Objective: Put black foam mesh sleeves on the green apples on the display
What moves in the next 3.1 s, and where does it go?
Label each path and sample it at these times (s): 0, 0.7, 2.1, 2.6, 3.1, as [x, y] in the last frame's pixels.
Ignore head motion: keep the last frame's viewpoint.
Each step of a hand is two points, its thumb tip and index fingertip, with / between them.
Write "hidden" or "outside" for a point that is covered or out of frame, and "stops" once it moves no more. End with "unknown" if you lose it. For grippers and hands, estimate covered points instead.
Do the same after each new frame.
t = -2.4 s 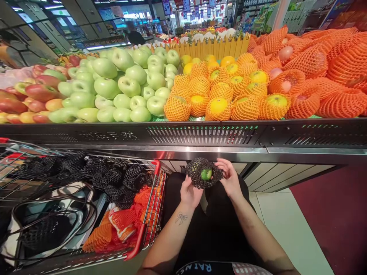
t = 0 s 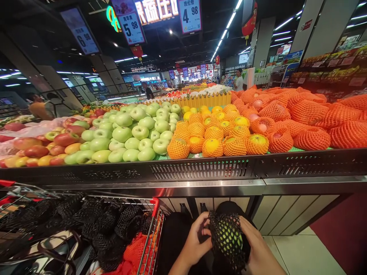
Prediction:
green apple: [228, 235] [220, 234] [194, 208] [130, 163] [124, 140]
black foam mesh sleeve: [228, 239] [221, 238] [193, 210] [132, 164] [125, 140]
left hand: [216, 239]/[214, 215] [216, 251]/[212, 213] [185, 253]/[178, 223] [144, 168]/[117, 156] [136, 145]/[114, 136]
right hand: [236, 252]/[225, 218] [237, 246]/[226, 233] [190, 218]/[199, 185] [180, 169]/[183, 159] [196, 150]/[196, 149]

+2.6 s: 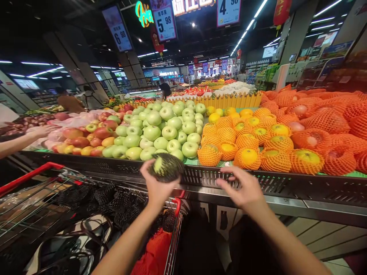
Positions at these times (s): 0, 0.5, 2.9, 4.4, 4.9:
green apple: [165, 167] [155, 140] [155, 140] [156, 138] [145, 139]
black foam mesh sleeve: [167, 168] [156, 140] [155, 140] [157, 139] [145, 138]
left hand: [177, 174]/[154, 159] [165, 145]/[147, 136] [166, 144]/[146, 136] [168, 144]/[147, 135] [156, 140]/[141, 138]
right hand: [218, 182]/[219, 169] [227, 158]/[225, 156] unknown

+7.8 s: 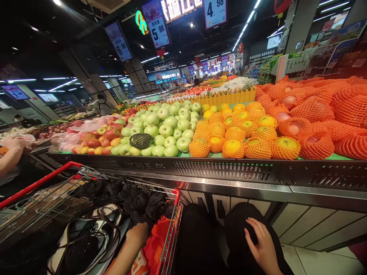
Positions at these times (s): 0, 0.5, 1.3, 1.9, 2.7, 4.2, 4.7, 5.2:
red foam mesh sleeve: hidden [201, 210] [204, 204] hidden hidden hidden hidden hidden
right hand: [247, 230]/[246, 222] [206, 209]/[205, 206] [219, 206]/[219, 207] [218, 202]/[213, 204] [210, 214]/[207, 205] [217, 207]/[216, 205] [219, 201]/[217, 200] [215, 214]/[214, 211]

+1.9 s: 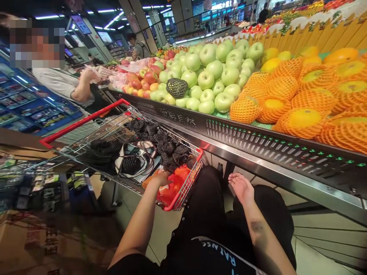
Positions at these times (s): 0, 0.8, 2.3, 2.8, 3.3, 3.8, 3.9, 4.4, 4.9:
green apple: [224, 102] [224, 102] [224, 102] [224, 102] [224, 102] [224, 102] [224, 102] [221, 89] [228, 113]
left hand: [171, 178]/[171, 174] [219, 185]/[226, 176] [227, 181]/[227, 162] [228, 177]/[230, 173] [225, 179]/[230, 176] [226, 131]/[227, 126] [223, 111]/[226, 97] [220, 103]/[222, 79] [241, 135]/[215, 93]
right hand: [241, 176]/[235, 176] [230, 182]/[229, 173] [239, 179]/[238, 177] [243, 176]/[240, 173] [234, 184]/[233, 181] [238, 177]/[229, 170] [231, 181]/[229, 169] [226, 181]/[229, 167] [231, 181]/[234, 166]

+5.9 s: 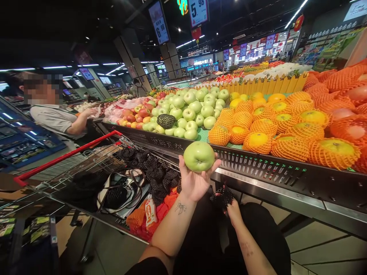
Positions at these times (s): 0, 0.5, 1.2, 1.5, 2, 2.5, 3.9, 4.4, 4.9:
black foam mesh sleeve: [222, 198] [224, 199] [226, 200] [219, 204] [222, 206] [225, 197] [222, 200] stops
green apple: [199, 157] [207, 163] [214, 177] [211, 191] [216, 199] [217, 195] [220, 200] [225, 200] [223, 200]
left hand: [180, 154]/[211, 151] [210, 177]/[201, 150] [225, 189]/[206, 167] [209, 197]/[213, 181] [209, 204]/[227, 196] [225, 202]/[216, 187] [218, 194]/[218, 190] [221, 192]/[219, 192] [218, 188]/[214, 187]

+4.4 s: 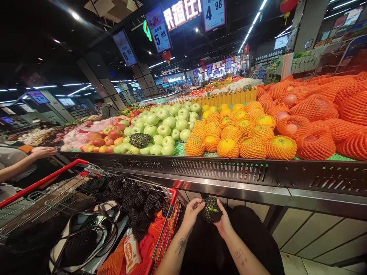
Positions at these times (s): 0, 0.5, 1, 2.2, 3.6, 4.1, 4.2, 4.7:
black foam mesh sleeve: [211, 210] [209, 211] [209, 214] [204, 200] [201, 202] [199, 203] [200, 202] [201, 200]
green apple: [211, 210] [209, 211] [209, 214] [204, 200] [201, 204] [198, 206] [199, 204] [201, 203]
left hand: [206, 203]/[204, 204] [202, 200]/[199, 200] [202, 204]/[204, 204] [205, 211]/[197, 194] [195, 203]/[198, 201] unknown
right hand: [217, 200]/[211, 201] [214, 202]/[211, 199] [214, 201]/[210, 202] [215, 203]/[214, 200] [211, 203]/[211, 204] [206, 217]/[207, 214] [208, 212]/[208, 210] [210, 208]/[211, 206]

